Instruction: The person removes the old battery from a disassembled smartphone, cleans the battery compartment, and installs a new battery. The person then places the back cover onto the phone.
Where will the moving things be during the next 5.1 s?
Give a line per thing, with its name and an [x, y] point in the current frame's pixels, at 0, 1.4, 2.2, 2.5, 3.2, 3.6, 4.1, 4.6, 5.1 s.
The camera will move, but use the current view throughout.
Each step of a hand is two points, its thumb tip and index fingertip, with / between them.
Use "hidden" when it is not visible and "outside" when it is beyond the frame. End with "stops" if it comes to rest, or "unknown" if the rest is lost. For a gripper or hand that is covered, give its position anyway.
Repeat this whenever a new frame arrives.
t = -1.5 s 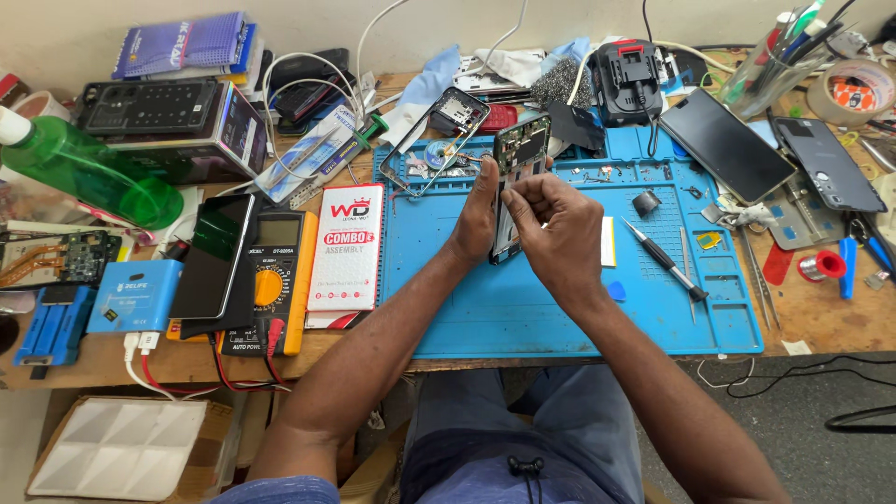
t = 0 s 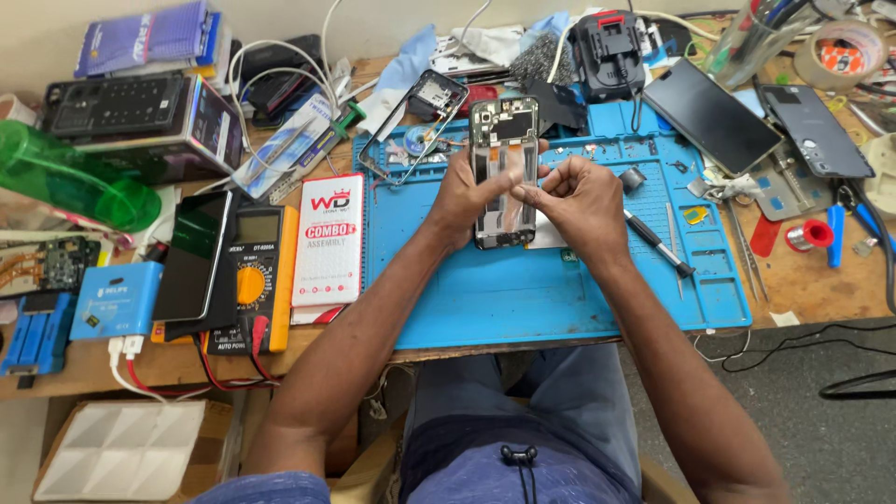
disassembled smartphone chassis: [505, 171] [521, 194] [512, 194] [506, 192] [505, 192] [504, 190] [507, 189] stops
loose orange flex cable: hidden hidden [500, 194] [504, 218] [510, 252] [512, 254] [506, 230] [501, 242] [506, 218]
left hand: [516, 176]/[529, 145] [533, 201]/[535, 160] [463, 141]/[527, 151] [454, 139]/[522, 154] [453, 143]/[525, 155] [455, 145]/[524, 156] [460, 141]/[529, 159] stops
right hand: [519, 189]/[542, 191] [515, 168]/[497, 133] [506, 195]/[516, 185] [518, 233]/[524, 225] [529, 280]/[533, 272] [533, 280]/[535, 271] [513, 233]/[507, 220] [510, 256]/[507, 248] [514, 214]/[506, 201]

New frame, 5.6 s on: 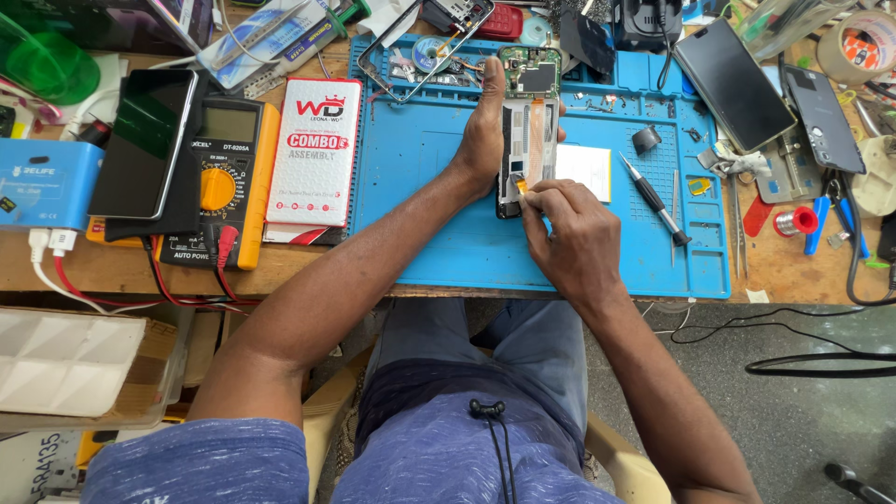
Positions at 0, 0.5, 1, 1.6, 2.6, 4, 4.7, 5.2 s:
disassembled smartphone chassis: [528, 133] [528, 139] [525, 132] [474, 204] [485, 205] [546, 193] [539, 176] [541, 164]
loose orange flex cable: [522, 186] [526, 187] [642, 189] [617, 198] hidden hidden hidden hidden
left hand: [486, 66]/[556, 93] [496, 72]/[563, 102] [491, 65]/[558, 92] [498, 139]/[494, 143] [338, 69]/[372, 57] [495, 232]/[499, 195] [495, 228]/[495, 198] [500, 216]/[498, 194]
right hand: [524, 204]/[532, 204] [538, 197]/[546, 197] [658, 188]/[659, 190] [635, 213]/[639, 194] [584, 229]/[593, 214] [547, 203]/[549, 176] [538, 187]/[560, 177] [518, 215]/[534, 213]

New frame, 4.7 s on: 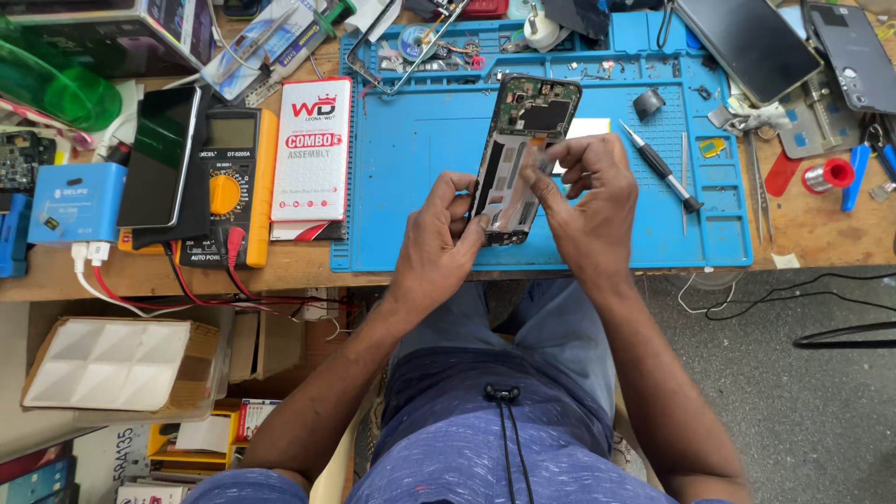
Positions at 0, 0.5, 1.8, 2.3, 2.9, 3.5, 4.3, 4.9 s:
disassembled smartphone chassis: [524, 160] [524, 146] [513, 151] [517, 148] [508, 146] [588, 136] [426, 200] [462, 219]
white and red WD combo package: [311, 150] [311, 150] [311, 150] [311, 150] [311, 150] [311, 150] [311, 150] [275, 71]
left hand: [484, 218]/[481, 187] [487, 206]/[480, 184] [478, 199]/[472, 180] [479, 200]/[474, 179] [477, 197]/[469, 178] [505, 199]/[489, 138] [437, 182]/[426, 147] [282, 129]/[292, 68]
right hand: [524, 171]/[545, 158] [505, 203]/[524, 198] [513, 203]/[524, 214] [514, 197]/[528, 214] [501, 203]/[513, 204] [555, 190]/[554, 165] [632, 215]/[639, 197] [613, 198]/[622, 180]

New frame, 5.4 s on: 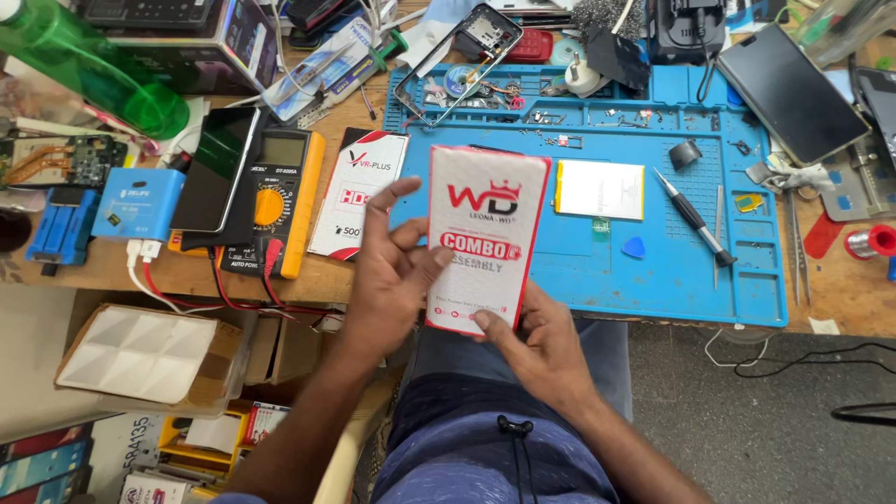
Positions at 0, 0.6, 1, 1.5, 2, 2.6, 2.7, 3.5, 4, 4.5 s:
disassembled smartphone chassis: [503, 264] [503, 264] [503, 264] [503, 264] [503, 264] [503, 264] [503, 264] [503, 264] [488, 222] [487, 216]
white and red WD combo package: [483, 244] [520, 203] [470, 138] [331, 144] stops
WD replacement display panel: hidden hidden [557, 208] [552, 233] [575, 173] [562, 202] [555, 211] [596, 211] [648, 197] [636, 209]
left hand: [453, 247]/[415, 180] [465, 240]/[556, 143] [407, 157]/[532, 109] [493, 207]/[513, 183] [525, 214]/[541, 201] [550, 196]/[552, 172] [546, 164]/[547, 147] [522, 128]/[524, 122] [509, 261]/[470, 166] [471, 199]/[462, 150]
right hand: [478, 317]/[477, 273] [635, 210]/[572, 179] [579, 231]/[573, 197] [605, 221]/[607, 200] [575, 223]/[566, 198] [587, 232]/[561, 242] [580, 242]/[557, 248] [650, 238]/[566, 219] [633, 257]/[624, 204] [581, 289]/[646, 205]

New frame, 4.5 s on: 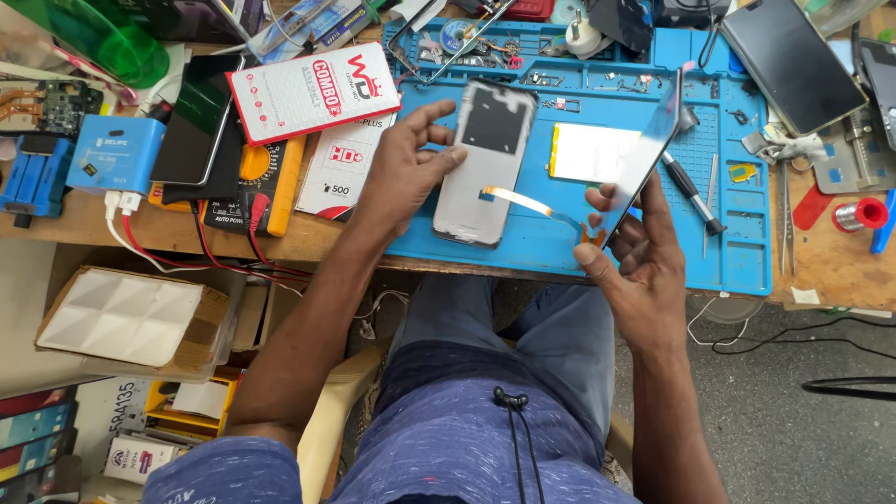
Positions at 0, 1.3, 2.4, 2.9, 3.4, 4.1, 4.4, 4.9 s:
disassembled smartphone chassis: [484, 164] [477, 154] [487, 149] [433, 162] [467, 179] [470, 179] [454, 180] [459, 176]
WD replacement display panel: [637, 168] [531, 157] [509, 144] hidden hidden hidden hidden hidden
left hand: [465, 155]/[456, 104] [502, 194]/[502, 146] [490, 183]/[479, 120] [414, 141]/[491, 120] [448, 157]/[504, 157] [459, 161]/[514, 160] [453, 158]/[509, 160] [465, 162]/[517, 158]
right hand: [575, 251]/[648, 165] [483, 232]/[550, 147] [546, 200]/[546, 176] [473, 253]/[477, 218] [488, 147]/[485, 125] [493, 144]/[494, 136] [503, 147]/[504, 136] [494, 158]/[491, 130]

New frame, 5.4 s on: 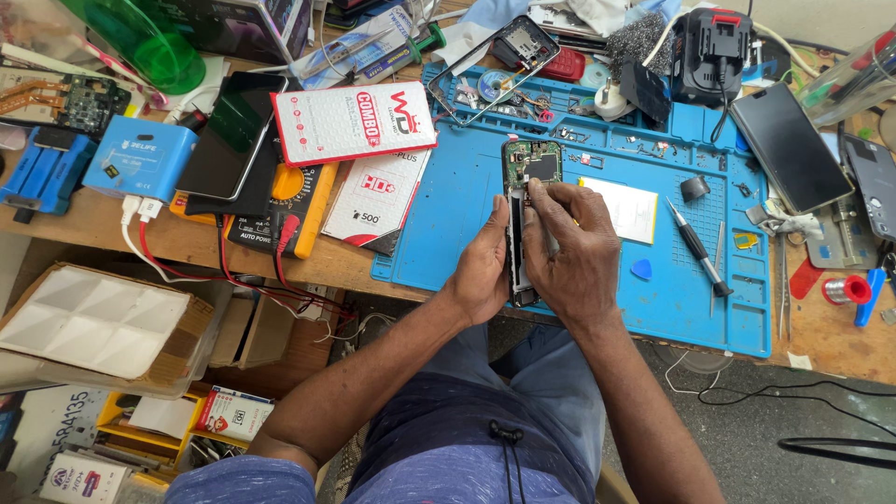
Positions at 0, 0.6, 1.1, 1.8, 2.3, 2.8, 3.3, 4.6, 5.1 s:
disassembled smartphone chassis: [528, 217] [532, 219] [536, 217] [538, 219] [536, 228] [536, 227] [541, 231] [543, 204] [539, 197]
left hand: [497, 200]/[546, 207] [501, 209]/[550, 207] [504, 213]/[550, 215] [504, 219]/[550, 213] [502, 212]/[558, 217] [502, 203]/[557, 210] [499, 203]/[565, 217] [534, 201]/[535, 181] [532, 194]/[536, 174]
right hand: [530, 211]/[531, 180] [532, 218]/[542, 183] [532, 223]/[541, 192] [532, 225]/[539, 197] [556, 220]/[548, 193] [555, 218]/[543, 188] [545, 202]/[547, 190] [563, 204]/[572, 191] [550, 222]/[570, 205]

